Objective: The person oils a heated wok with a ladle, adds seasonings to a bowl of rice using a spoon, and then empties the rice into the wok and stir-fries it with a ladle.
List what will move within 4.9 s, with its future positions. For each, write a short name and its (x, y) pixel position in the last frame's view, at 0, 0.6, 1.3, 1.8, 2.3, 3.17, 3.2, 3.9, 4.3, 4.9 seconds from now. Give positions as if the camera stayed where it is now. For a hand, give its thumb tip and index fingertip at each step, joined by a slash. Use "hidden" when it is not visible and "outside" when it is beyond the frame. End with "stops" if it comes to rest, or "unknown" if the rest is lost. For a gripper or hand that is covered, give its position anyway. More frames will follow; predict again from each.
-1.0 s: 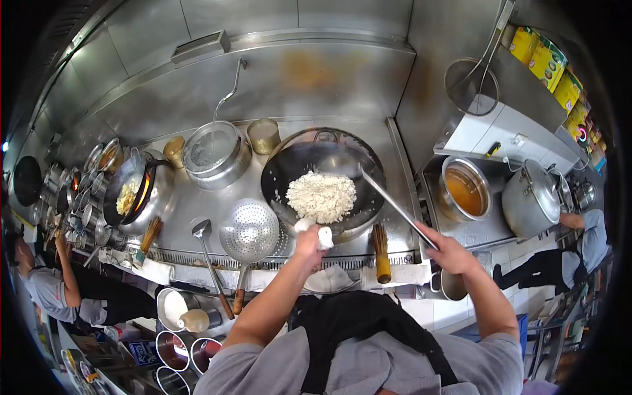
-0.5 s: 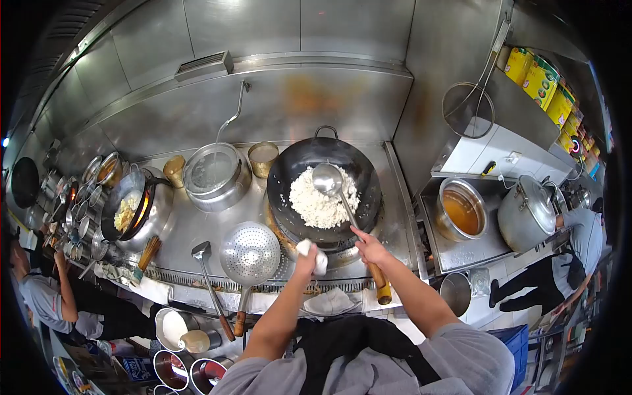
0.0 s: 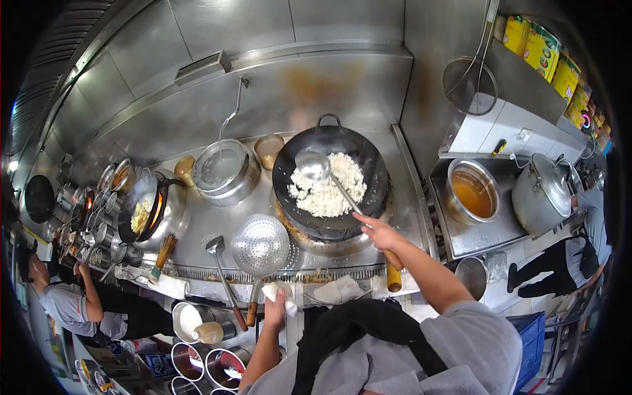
black wok: (329, 182) (329, 182) (329, 182) (329, 182) (329, 182) (326, 181) (327, 181) (326, 232) (333, 213) (332, 235)
long metal ladle: (342, 192) (373, 217) (364, 175) (343, 190) (339, 191) (376, 176) (371, 175) (370, 229) (371, 222) (399, 224)
white cloth: (280, 294) (295, 300) (290, 298) (274, 302) (291, 293) (322, 240) (325, 239) (313, 302) (321, 284) (314, 297)
white rice: (328, 186) (330, 185) (329, 185) (325, 187) (322, 191) (321, 186) (321, 186) (330, 224) (339, 183) (336, 205)
left hand: (280, 290)/(282, 291) (298, 295)/(299, 294) (293, 291)/(295, 294) (276, 296)/(278, 298) (295, 289)/(295, 290) (315, 228)/(326, 235) (318, 226)/(328, 233) (320, 292)/(322, 290) (328, 276)/(333, 276) (331, 293)/(327, 288)
right hand: (365, 233)/(357, 218) (389, 255)/(383, 241) (372, 213)/(367, 199) (359, 217)/(352, 206) (363, 225)/(353, 211) (380, 212)/(381, 188) (378, 207)/(378, 183) (422, 275)/(400, 249) (408, 255)/(390, 237) (447, 276)/(428, 251)

